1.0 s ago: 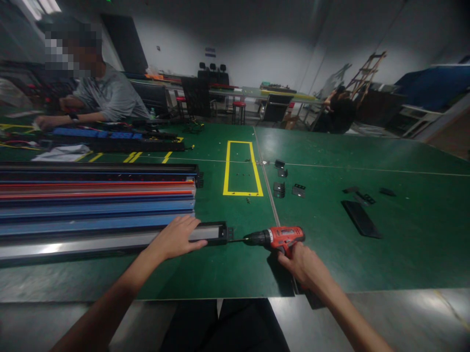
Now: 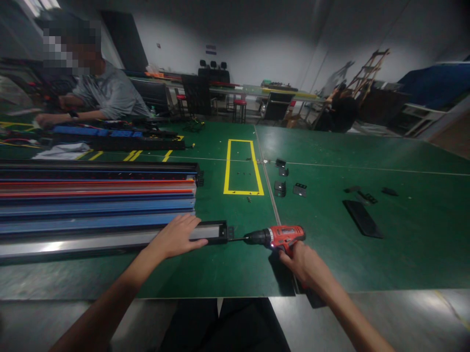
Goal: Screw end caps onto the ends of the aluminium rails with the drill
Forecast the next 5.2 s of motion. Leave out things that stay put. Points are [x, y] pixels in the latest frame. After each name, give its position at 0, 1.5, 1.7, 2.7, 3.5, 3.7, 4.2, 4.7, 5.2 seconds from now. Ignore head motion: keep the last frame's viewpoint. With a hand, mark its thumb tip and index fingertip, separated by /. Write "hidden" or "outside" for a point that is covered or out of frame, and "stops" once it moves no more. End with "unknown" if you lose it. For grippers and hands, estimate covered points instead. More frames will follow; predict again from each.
red and black cordless drill: [280, 238] [280, 237] [280, 237] hidden [284, 239] [295, 245] [307, 251] stops
left hand: [206, 240]/[201, 225] [207, 240]/[201, 225] [206, 240]/[201, 225] [205, 240]/[201, 224] [203, 239]/[200, 221] [201, 238]/[202, 220] [226, 202]/[229, 199] [238, 193]/[234, 191] [235, 196]/[238, 199]

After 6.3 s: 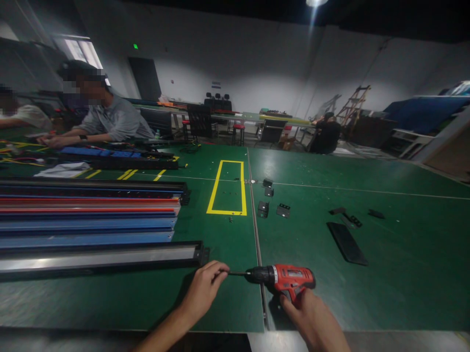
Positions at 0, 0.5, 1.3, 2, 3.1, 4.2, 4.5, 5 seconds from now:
red and black cordless drill: [286, 278] [287, 277] [280, 268] [264, 248] [258, 244] stops
small black screw: [225, 273] [228, 273] [220, 261] [210, 245] [208, 247] [206, 246] [208, 246] [210, 245]
left hand: [226, 271]/[230, 273] [225, 272]/[230, 275] [203, 281]/[205, 273] [199, 273]/[203, 270] [206, 264]/[208, 263] [188, 269]/[205, 252] [193, 268]/[206, 252] [194, 267]/[207, 251]
right hand: [285, 293]/[291, 301] [283, 293]/[291, 300] [275, 279]/[283, 294] [259, 258]/[266, 271] [253, 254]/[263, 263] stops

